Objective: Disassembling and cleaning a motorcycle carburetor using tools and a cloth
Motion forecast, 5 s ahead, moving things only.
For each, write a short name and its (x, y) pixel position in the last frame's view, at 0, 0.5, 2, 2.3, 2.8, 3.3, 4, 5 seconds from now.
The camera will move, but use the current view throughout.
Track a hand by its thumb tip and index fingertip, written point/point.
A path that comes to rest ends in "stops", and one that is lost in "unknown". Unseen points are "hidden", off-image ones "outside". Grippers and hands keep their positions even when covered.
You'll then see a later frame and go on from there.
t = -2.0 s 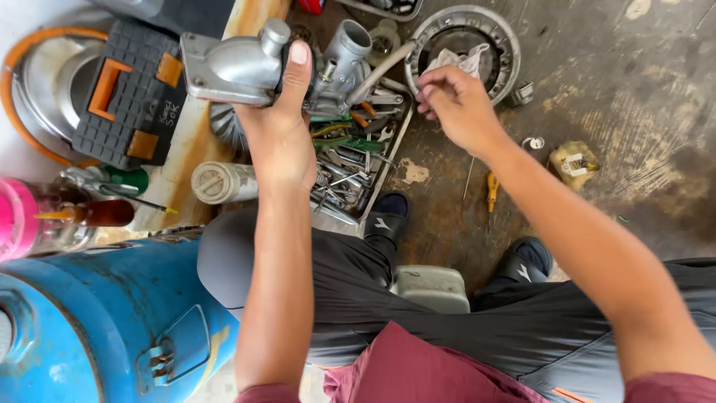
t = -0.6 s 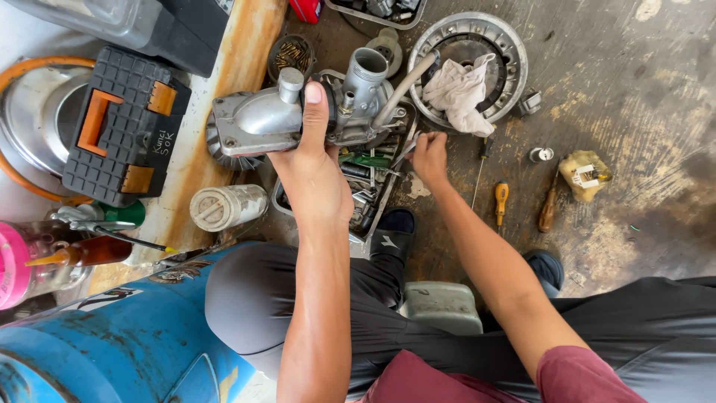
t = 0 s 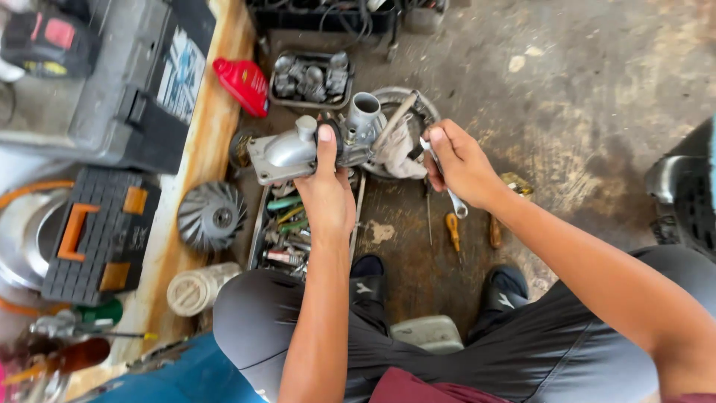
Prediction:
silver carburetor with intake manifold and hose: (338, 141) (474, 137) (487, 156) (498, 160) (492, 164) (491, 165) (497, 172) (502, 164)
silver combination wrench: (444, 179) (540, 169) (537, 178) (535, 180) (550, 198) (530, 186) (568, 207) (554, 190)
small metal cap nut: hidden hidden (508, 164) (520, 171) (523, 174) (514, 175) (513, 191) hidden
left hand: (328, 123)/(302, 123) (422, 141)/(449, 112) (486, 168)/(462, 121) (498, 173)/(480, 128) (514, 190)/(466, 132) (522, 200)/(468, 136) (519, 210)/(476, 138) (487, 180)/(477, 127)
right hand: (437, 130)/(422, 139) (518, 160)/(522, 136) (541, 186)/(524, 157) (542, 189)/(530, 152) (530, 194)/(535, 142) (526, 197)/(526, 148) (541, 198)/(520, 166) (528, 177)/(540, 172)

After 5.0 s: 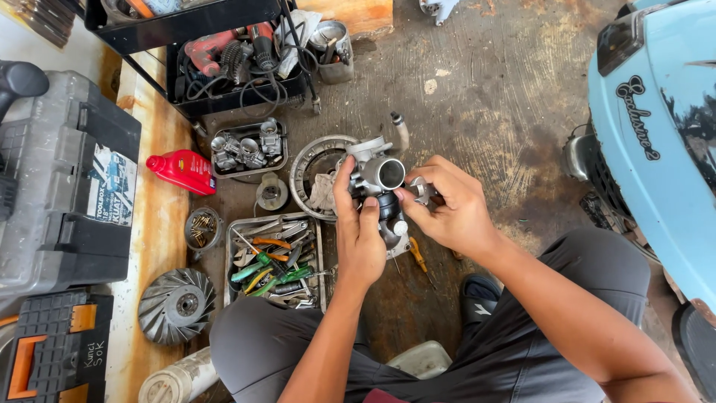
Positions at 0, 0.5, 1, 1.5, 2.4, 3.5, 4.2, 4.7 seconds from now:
silver combination wrench: (423, 194) (424, 194) (420, 204) (427, 203) (422, 212) (430, 189) (431, 186) (431, 183)
left hand: (369, 199)/(348, 155) (372, 201)/(348, 158) (373, 201)/(331, 166) (374, 208)/(327, 171) (372, 205)/(330, 171) (387, 202)/(333, 169) stops
right hand: (399, 188)/(407, 181) (398, 189)/(408, 182) (402, 187)/(404, 185) (401, 190)/(414, 189) (402, 200)/(405, 188) (412, 181)/(414, 181) stops

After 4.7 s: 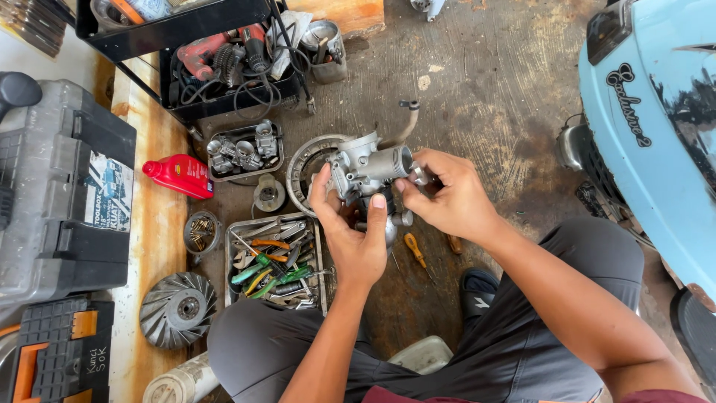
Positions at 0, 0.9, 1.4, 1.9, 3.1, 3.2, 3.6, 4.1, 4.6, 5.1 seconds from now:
silver carburetor with intake manifold and hose: (368, 174) (368, 174) (369, 174) (368, 173) (365, 173) (364, 173) (366, 173) (364, 175) (359, 181) (347, 181)
silver combination wrench: (422, 178) (421, 178) (415, 176) (413, 172) (393, 176) (389, 179) (392, 175) (408, 175) (410, 188) (365, 190)
small metal cap nut: hidden hidden hidden hidden (401, 184) (398, 186) (403, 183) (410, 167) (415, 166) (401, 164)
left hand: (376, 197)/(323, 165) (376, 198)/(319, 164) (379, 199)/(320, 166) (379, 197)/(318, 163) (381, 198)/(325, 165) (378, 198)/(322, 166) (376, 199)/(324, 164) (364, 199)/(319, 169) (352, 199)/(318, 167) (336, 199)/(309, 171)
right hand: (401, 181)/(409, 179) (399, 183)/(406, 181) (400, 180)/(410, 181) (401, 180)/(411, 177) (406, 180)/(409, 179) (403, 182)/(407, 180) (409, 179)/(416, 172) (410, 171)/(416, 164) (428, 158)/(414, 145) (407, 160)/(396, 150)

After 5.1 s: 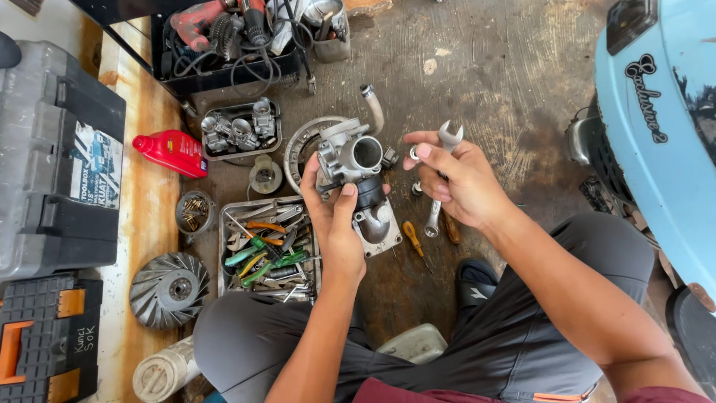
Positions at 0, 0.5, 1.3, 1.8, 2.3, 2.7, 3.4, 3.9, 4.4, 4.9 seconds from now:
silver carburetor with intake manifold and hose: (358, 168) (337, 169) (317, 167) (319, 170) (324, 172) (327, 171) (328, 172) (328, 174) (340, 176) (352, 177)
silver combination wrench: (441, 179) (414, 194) (390, 186) (404, 195) (417, 225) stops
small metal cap nut: (415, 152) (413, 196) hidden hidden (402, 200) (396, 197) (398, 197) (397, 196) (396, 194) (393, 189)
left hand: (347, 186)/(317, 155) (323, 182)/(297, 161) (305, 179)/(282, 165) (307, 182)/(284, 168) (311, 185)/(287, 171) (315, 184)/(291, 170) (316, 184)/(290, 169) (316, 185)/(291, 162) (328, 194)/(298, 163) (343, 195)/(306, 154)
right hand: (423, 148)/(410, 137) (411, 190)/(411, 187) (405, 205)/(407, 195) (420, 217)/(425, 208) (404, 205)/(407, 197) (398, 203)/(399, 194) (397, 203)/(400, 191) (380, 162)/(376, 154) (364, 189)/(363, 165) (376, 182)/(379, 177)

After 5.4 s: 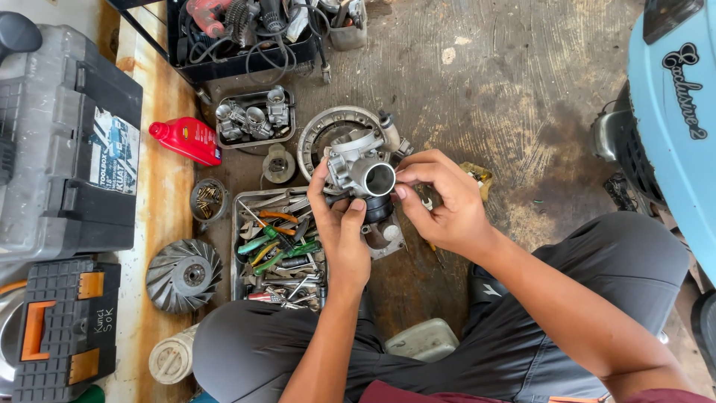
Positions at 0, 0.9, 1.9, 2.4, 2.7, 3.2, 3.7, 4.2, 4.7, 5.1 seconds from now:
silver carburetor with intake manifold and hose: (367, 179) (398, 174) (351, 183) (359, 187) (364, 187) stops
left hand: (353, 200)/(319, 158) (400, 204)/(356, 153) (342, 204)/(352, 177) (352, 206)/(362, 181) (356, 205)/(365, 181) (356, 210)/(359, 187) (360, 208)/(362, 184) stops
right hand: (399, 183)/(398, 177) (425, 162)/(397, 163) (417, 168)/(399, 158) (411, 172)/(406, 166) (405, 182)/(401, 170) (392, 187)/(392, 179) (387, 190)/(387, 186) (385, 191)/(392, 185) (392, 185)/(388, 184) (396, 185)/(390, 184)

